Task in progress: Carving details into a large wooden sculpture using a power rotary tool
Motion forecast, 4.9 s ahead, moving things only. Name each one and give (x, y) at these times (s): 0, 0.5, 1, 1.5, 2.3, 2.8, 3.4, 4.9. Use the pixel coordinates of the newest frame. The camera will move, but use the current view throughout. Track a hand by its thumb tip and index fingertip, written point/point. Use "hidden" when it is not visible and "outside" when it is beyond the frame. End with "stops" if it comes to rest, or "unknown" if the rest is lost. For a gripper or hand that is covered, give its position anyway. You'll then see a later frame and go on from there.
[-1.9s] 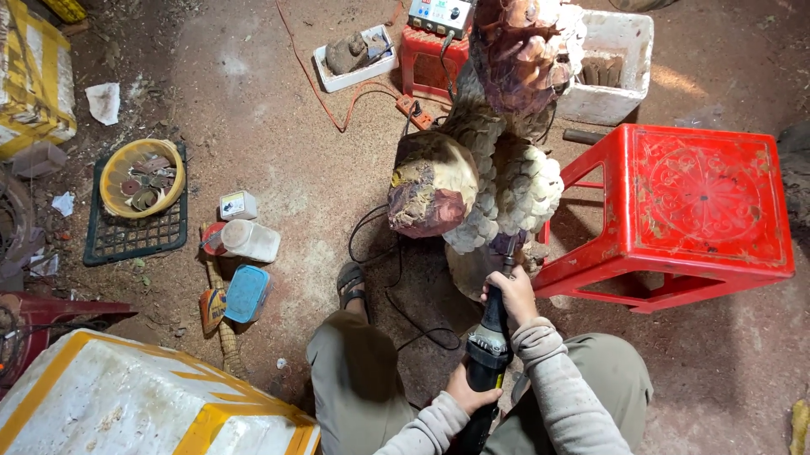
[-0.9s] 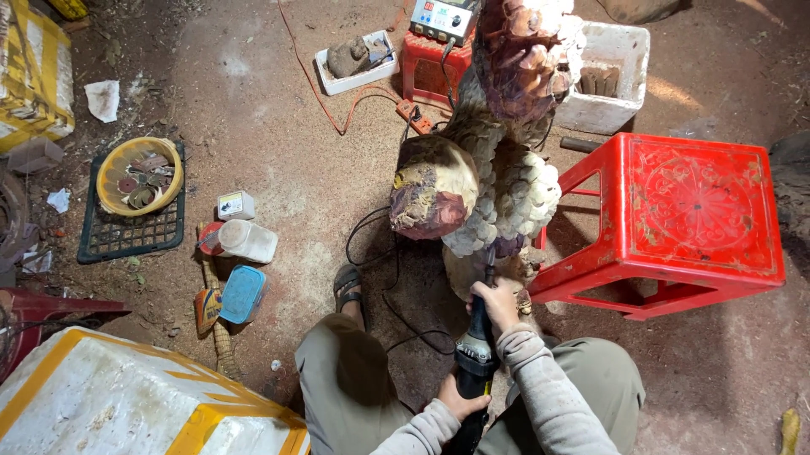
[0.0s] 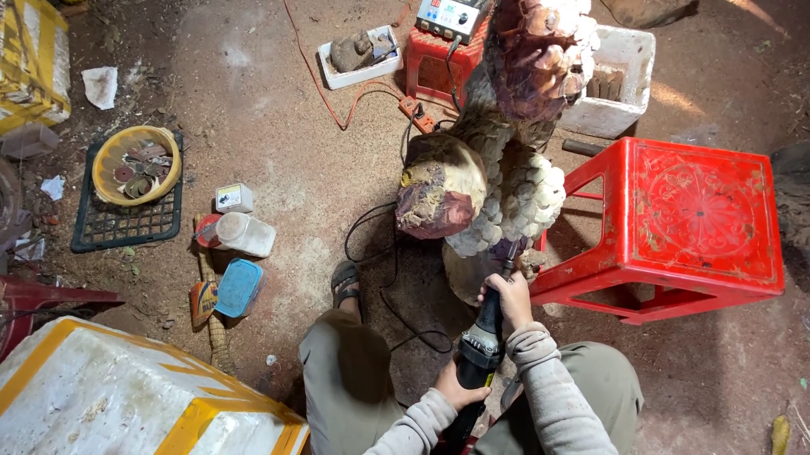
black and silver power rotary tool: (480, 350) (476, 351) (473, 351) (471, 350) (468, 349) (464, 349) (457, 336) (483, 340)
left hand: (486, 391)/(470, 356) (480, 392)/(465, 353) (477, 392)/(464, 355) (475, 392)/(461, 354) (473, 393)/(460, 357) (470, 392)/(457, 357) (452, 381)/(442, 346) unknown
right hand: (492, 277)/(495, 276) (489, 278)/(490, 280) (486, 280)/(486, 281) (484, 280)/(486, 281) (480, 281)/(479, 281) (474, 280)/(472, 272) (482, 273)/(483, 271) (498, 281)/(494, 267)

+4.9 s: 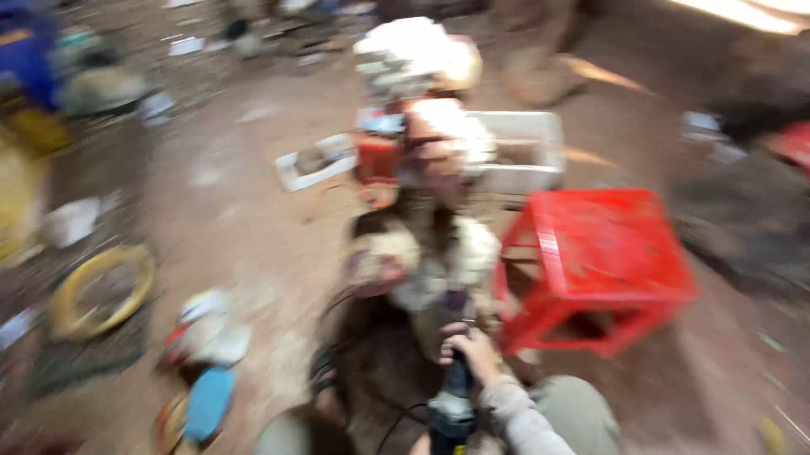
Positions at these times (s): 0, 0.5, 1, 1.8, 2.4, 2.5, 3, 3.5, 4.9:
black and silver power rotary tool: (451, 407) (469, 336) (444, 445) (429, 439) (429, 437) (429, 437) (431, 438) (437, 441) (416, 437)
right hand: (451, 343)/(445, 331) (460, 340)/(450, 335) (443, 365)/(438, 357) (424, 357)/(419, 359) (423, 353)/(421, 357) (423, 354)/(421, 358) (424, 356)/(422, 358) (432, 360)/(430, 358) (433, 354)/(429, 359)

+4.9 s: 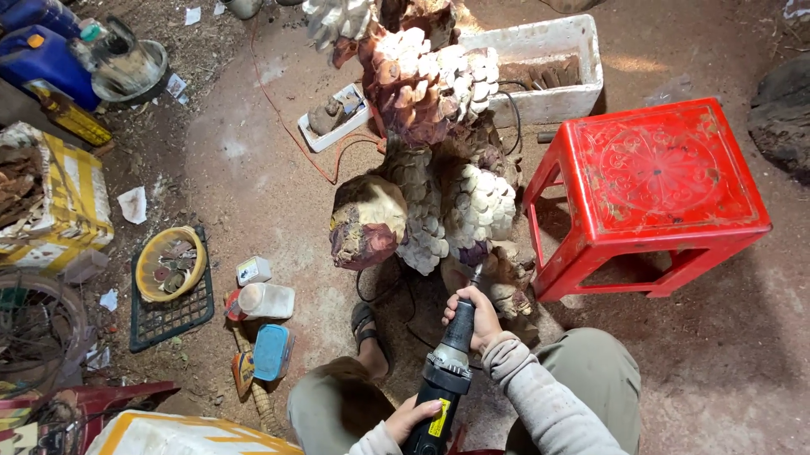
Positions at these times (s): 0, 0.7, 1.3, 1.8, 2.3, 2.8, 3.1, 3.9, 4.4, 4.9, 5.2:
black and silver power rotary tool: (448, 367) (441, 370) (467, 364) (469, 361) (470, 356) (472, 356) (472, 356) (475, 360) (479, 360) (475, 363) (450, 361)
left hand: (435, 404)/(444, 404) (431, 410)/(444, 408) (463, 401)/(470, 389) (466, 396)/(475, 389) (466, 389)/(476, 381) (468, 390)/(480, 383) (469, 389)/(481, 383) (474, 394)/(480, 382) (479, 394)/(487, 384) (475, 400)/(475, 386) (450, 401)/(449, 393)

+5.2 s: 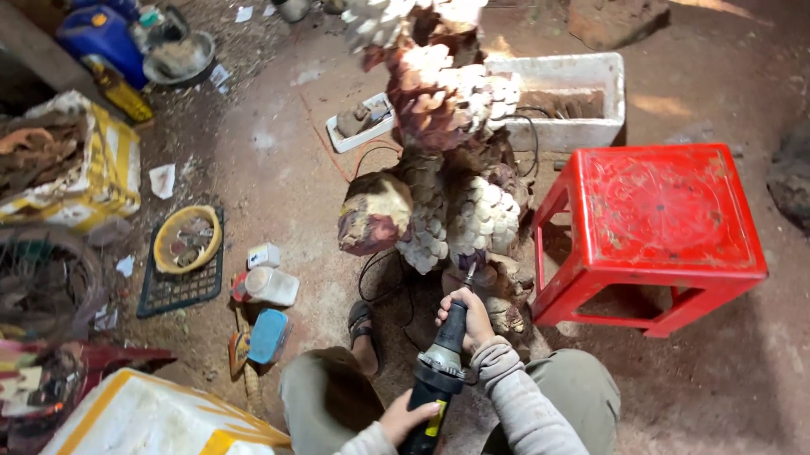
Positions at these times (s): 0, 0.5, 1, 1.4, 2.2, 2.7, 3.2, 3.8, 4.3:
black and silver power rotary tool: (439, 368) (426, 369) (445, 372) (439, 371) (439, 373) (478, 378) (483, 377) (481, 377) (446, 371)
left hand: (435, 406)/(435, 400) (420, 405)/(422, 398) (446, 412)/(445, 403) (437, 407)/(438, 396) (436, 410)/(436, 400) (491, 420)/(484, 410) (497, 417)/(490, 408) (491, 416)/(487, 407) (444, 409)/(445, 400)
right hand: (458, 294)/(454, 295) (446, 293)/(438, 286) (452, 300)/(451, 299) (460, 295)/(456, 296) (458, 301)/(454, 301) (474, 303)/(473, 301) (475, 302)/(474, 301) (474, 303)/(473, 301) (461, 299)/(462, 297)

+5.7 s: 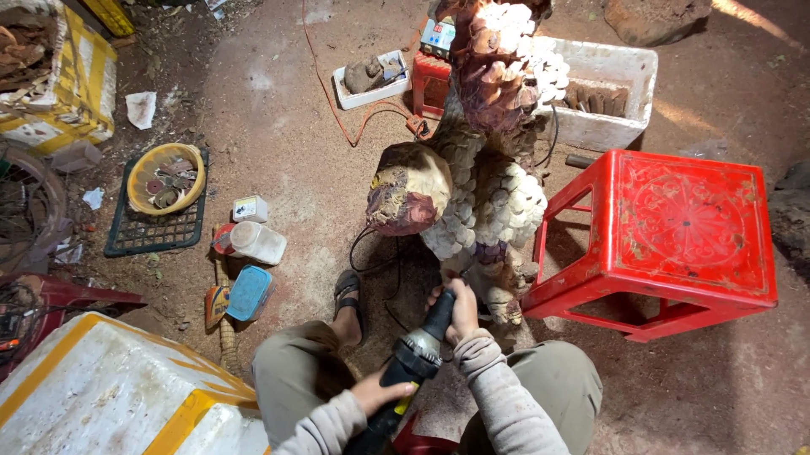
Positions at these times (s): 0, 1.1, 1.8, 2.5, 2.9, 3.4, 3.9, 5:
black and silver power rotary tool: (416, 354) (451, 354) (455, 355) (464, 360) (469, 361) (473, 357) (481, 360) (489, 424)
left hand: (411, 389)/(411, 384) (451, 393)/(444, 383) (456, 395)/(448, 387) (469, 401)/(462, 390) (471, 402)/(464, 389) (475, 394)/(466, 376) (481, 398)/(472, 378) outside/(439, 453)
right hand: (450, 284)/(445, 277) (466, 281)/(463, 283) (468, 282)/(464, 284) (475, 287)/(472, 288) (484, 290)/(483, 289) (487, 287)/(486, 286) (507, 291)/(506, 281) (535, 358)/(527, 357)

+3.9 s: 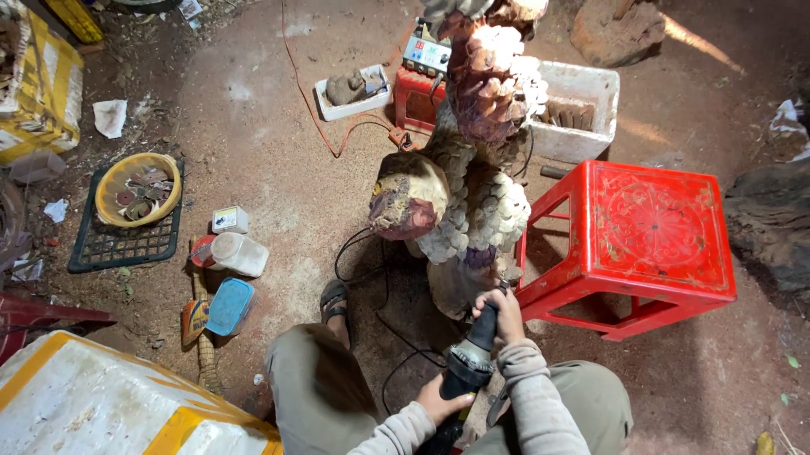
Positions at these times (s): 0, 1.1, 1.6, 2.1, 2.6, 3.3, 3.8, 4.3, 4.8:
black and silver power rotary tool: (468, 363) (477, 425) (472, 428) (438, 385) (424, 361) (427, 359) (430, 361) (440, 367) (399, 351)
left hand: (469, 400)/(459, 381) outside outside outside/(412, 419) (404, 447)/(393, 390) (405, 447)/(396, 392) (410, 454)/(401, 399) outside/(405, 401) (358, 451)/(351, 395)
right hand: (492, 294)/(491, 284) (519, 358)/(512, 358) (512, 355)/(504, 353) (453, 308)/(450, 309) (447, 288)/(444, 289) (451, 285)/(446, 289) (451, 289)/(447, 291) (468, 294)/(468, 294) (440, 283)/(438, 287)

